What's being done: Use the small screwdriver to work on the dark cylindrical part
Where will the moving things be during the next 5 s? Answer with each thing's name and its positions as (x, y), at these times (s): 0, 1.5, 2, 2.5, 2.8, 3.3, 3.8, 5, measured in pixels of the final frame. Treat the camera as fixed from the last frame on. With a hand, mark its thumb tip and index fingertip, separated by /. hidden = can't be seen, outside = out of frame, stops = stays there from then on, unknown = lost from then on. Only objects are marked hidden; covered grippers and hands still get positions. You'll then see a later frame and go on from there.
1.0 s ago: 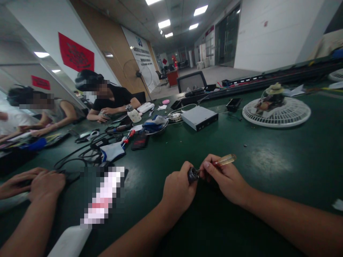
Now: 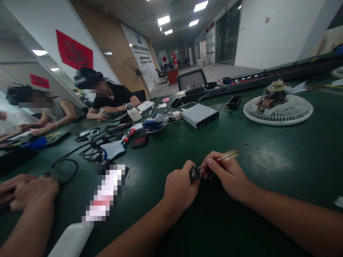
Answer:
right hand: (205, 160)/(203, 169) (202, 163)/(199, 171) (203, 160)/(199, 169) (204, 158)/(200, 167) (205, 158)/(201, 167) (205, 160)/(201, 168) (205, 164)/(202, 174) (206, 164)/(203, 178)

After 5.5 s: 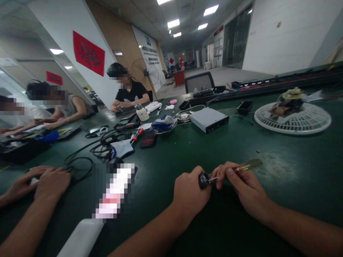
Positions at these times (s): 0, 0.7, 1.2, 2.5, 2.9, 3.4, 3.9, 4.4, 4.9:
left hand: (209, 180)/(205, 181) (211, 179)/(205, 183) (211, 179)/(205, 184) (210, 180)/(206, 180) (210, 181)/(207, 178) (210, 179)/(208, 177) (211, 182)/(209, 179) (210, 180)/(210, 177) (210, 179)/(213, 177)
right hand: (224, 168)/(219, 182) (222, 170)/(218, 183) (219, 172)/(215, 182) (219, 174)/(212, 180) (219, 172)/(213, 181) (220, 168)/(214, 175) (220, 172)/(216, 182) (222, 168)/(217, 178) (221, 168)/(215, 177)

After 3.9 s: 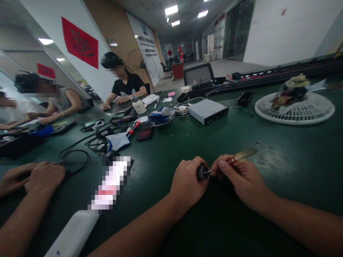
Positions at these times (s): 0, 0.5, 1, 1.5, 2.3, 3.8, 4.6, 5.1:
left hand: (208, 173)/(206, 170) (206, 171)/(207, 168) (207, 170)/(210, 168) (204, 170)/(208, 163) (203, 172)/(207, 164) (204, 172)/(207, 166) (205, 173)/(208, 168) (207, 173)/(209, 169)

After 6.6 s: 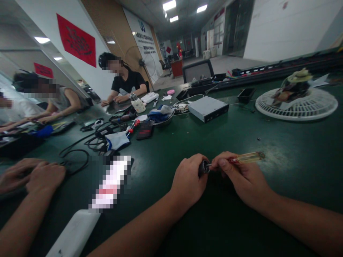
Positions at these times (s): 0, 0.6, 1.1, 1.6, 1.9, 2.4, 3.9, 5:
small screwdriver with clear yellow handle: (236, 161) (235, 157) (232, 160) (235, 170) (236, 163) (229, 156) (230, 165) (237, 170)
dark cylindrical part: (204, 168) (205, 171) (205, 169) (205, 177) (207, 173) (201, 166) (199, 162) (201, 165)
left hand: (205, 170)/(208, 167) (206, 172)/(210, 169) (205, 172)/(208, 166) (206, 180)/(209, 174) (205, 174)/(207, 170) (202, 168)/(202, 166) (199, 167)/(200, 159) (205, 169)/(204, 161)
right hand: (219, 160)/(212, 168) (218, 158)/(213, 169) (216, 160)/(213, 173) (218, 170)/(214, 182) (219, 161)/(214, 171) (213, 156)/(209, 164) (211, 167)/(222, 162) (212, 163)/(228, 165)

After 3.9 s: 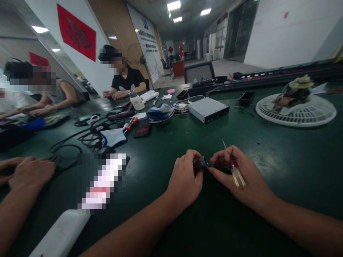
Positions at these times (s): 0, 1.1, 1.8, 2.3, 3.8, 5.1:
small screwdriver with clear yellow handle: (234, 168) (242, 174) (240, 172) (240, 169) (239, 168) (237, 163)
dark cylindrical part: (200, 163) (203, 167) (202, 167) (204, 167) (199, 165) (193, 159)
left hand: (199, 169)/(201, 160) (206, 171)/(206, 162) (204, 170)/(205, 162) (202, 171)/(204, 161) (199, 170)/(204, 162) (197, 163)/(197, 153)
right hand: (213, 170)/(226, 164) (215, 165)/(233, 168) (214, 165)/(231, 165) (217, 162)/(224, 162) (220, 155)/(219, 170) (222, 151)/(217, 160)

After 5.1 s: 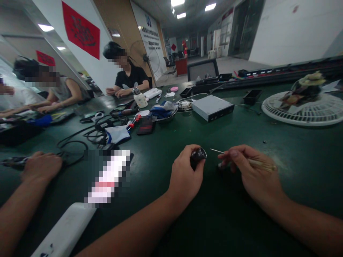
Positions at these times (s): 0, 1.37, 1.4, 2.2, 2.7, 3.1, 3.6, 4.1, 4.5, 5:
small screwdriver with clear yellow handle: (245, 161) (245, 160) (245, 160) (242, 161) (235, 154) (241, 167) (242, 167) (240, 166) (241, 164) (241, 167)
dark cylindrical part: (198, 156) (206, 166) (206, 166) (206, 166) (202, 161) (200, 162) (203, 164) stops
left hand: (202, 160)/(203, 150) (210, 170)/(212, 160) (211, 170)/(212, 160) (211, 170)/(213, 161) (205, 165)/(205, 156) (202, 167)/(205, 157) (203, 168)/(209, 159) stops
right hand: (229, 148)/(224, 157) (219, 164)/(237, 166) (219, 164)/(237, 166) (218, 163)/(235, 166) (232, 150)/(223, 156) (247, 152)/(228, 174) (237, 151)/(230, 175) (234, 151)/(232, 174) stops

